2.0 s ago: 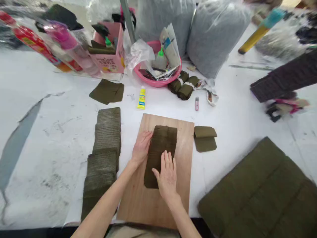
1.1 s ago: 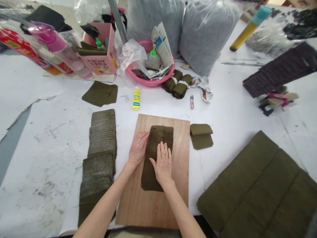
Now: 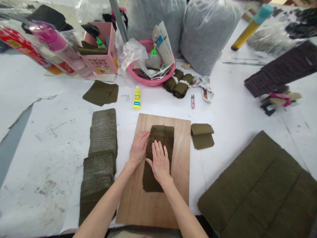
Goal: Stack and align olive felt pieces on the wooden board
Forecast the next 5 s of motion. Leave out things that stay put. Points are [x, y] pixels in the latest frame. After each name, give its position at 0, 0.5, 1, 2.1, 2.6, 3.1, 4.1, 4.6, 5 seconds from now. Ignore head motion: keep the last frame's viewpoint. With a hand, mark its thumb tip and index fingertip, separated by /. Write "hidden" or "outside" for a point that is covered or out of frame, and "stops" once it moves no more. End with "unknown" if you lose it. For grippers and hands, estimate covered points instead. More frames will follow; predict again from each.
left hand: [146, 141]/[150, 134] [145, 141]/[151, 135] [145, 149]/[147, 145] [152, 163]/[151, 161] [150, 164]/[149, 161] [150, 164]/[147, 166] [149, 163]/[148, 162] [150, 162]/[155, 155] [153, 162]/[156, 163]
right hand: [148, 161]/[152, 147] [152, 165]/[157, 151] [169, 170]/[170, 159] [168, 165]/[169, 167] [168, 164]/[169, 167] [168, 164]/[169, 168] [170, 164]/[170, 160] [169, 163]/[169, 160] [170, 167]/[168, 167]

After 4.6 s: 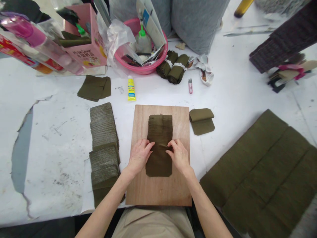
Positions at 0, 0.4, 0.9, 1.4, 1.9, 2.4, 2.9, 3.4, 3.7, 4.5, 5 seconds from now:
left hand: [150, 150]/[155, 144] [153, 150]/[156, 151] [152, 152]/[149, 153] [152, 153]/[148, 159] [151, 153]/[147, 159] [151, 153]/[146, 159] [151, 153]/[146, 159] [150, 153]/[145, 152] [162, 158]/[166, 147] [166, 161]/[166, 147] [167, 161]/[165, 147]
right hand: [169, 150]/[169, 148] [171, 153]/[169, 153] [170, 151]/[173, 141] [170, 150]/[174, 140] [170, 149]/[175, 140] [169, 149]/[174, 140] [169, 149]/[173, 140] [170, 149]/[174, 140] [170, 149]/[174, 140] [154, 127]/[149, 116] [161, 132]/[160, 122]

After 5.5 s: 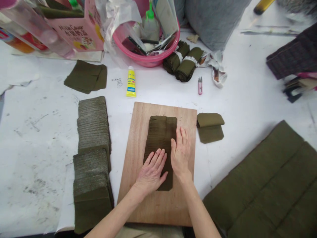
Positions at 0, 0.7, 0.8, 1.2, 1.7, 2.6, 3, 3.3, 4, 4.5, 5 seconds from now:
left hand: [167, 172]/[167, 155] [159, 159]/[158, 141] unknown
right hand: [173, 139]/[178, 127] [172, 148]/[176, 136] [172, 148]/[176, 136] [172, 148]/[176, 136] [177, 151]/[177, 139] [169, 161]/[171, 162] [168, 162]/[173, 166] [167, 161]/[173, 166] [168, 162]/[172, 166] [169, 162]/[172, 167] [170, 162]/[174, 163]

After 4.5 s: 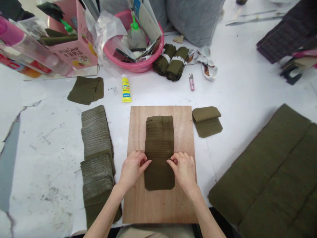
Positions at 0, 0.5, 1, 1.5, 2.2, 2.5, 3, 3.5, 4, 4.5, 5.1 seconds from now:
left hand: [150, 160]/[145, 164] [149, 160]/[145, 161] [149, 160]/[145, 161] [150, 147]/[151, 142] [151, 148]/[146, 150] [150, 148]/[144, 155] [150, 148]/[144, 155] [148, 149]/[146, 146] [149, 149]/[149, 147] [150, 149]/[150, 148] [151, 151]/[147, 152]
right hand: [169, 160]/[173, 164] [170, 159]/[175, 160] [170, 147]/[169, 143] [168, 147]/[169, 148] [171, 148]/[172, 140] [171, 149]/[174, 138] [171, 149]/[174, 138] [171, 149]/[170, 145] [171, 148]/[170, 147] [170, 149]/[171, 151] [171, 151]/[170, 151]

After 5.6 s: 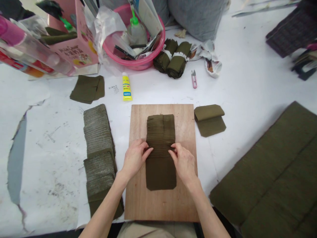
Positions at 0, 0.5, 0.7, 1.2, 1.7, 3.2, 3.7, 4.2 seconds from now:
stack of olive felt pieces: [161, 165] [161, 165] [161, 165] [161, 165] [159, 164] [161, 176] [194, 174] outside
left hand: [152, 148]/[147, 152] [156, 156]/[156, 143] [159, 159]/[161, 145] [155, 155]/[148, 140] [152, 148]/[151, 138] [153, 163]/[154, 157] unknown
right hand: [172, 150]/[172, 148] [170, 153]/[169, 144] [165, 157]/[164, 145] [172, 150]/[173, 140] [166, 143]/[166, 141] [174, 162]/[172, 164] [202, 192]/[208, 182] outside

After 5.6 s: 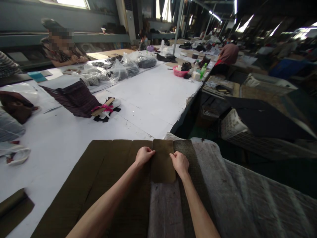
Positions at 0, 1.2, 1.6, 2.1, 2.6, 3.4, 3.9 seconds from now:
left hand: [154, 151]/[152, 155] [154, 152]/[151, 156] [154, 152]/[151, 156] [154, 152]/[151, 151] [170, 159]/[167, 145] [171, 161]/[168, 146] unknown
right hand: [171, 154]/[173, 158] [171, 155]/[172, 158] [170, 155]/[173, 159] [171, 155]/[173, 158] [175, 155]/[175, 155] [178, 153]/[175, 150] [190, 140]/[188, 137]

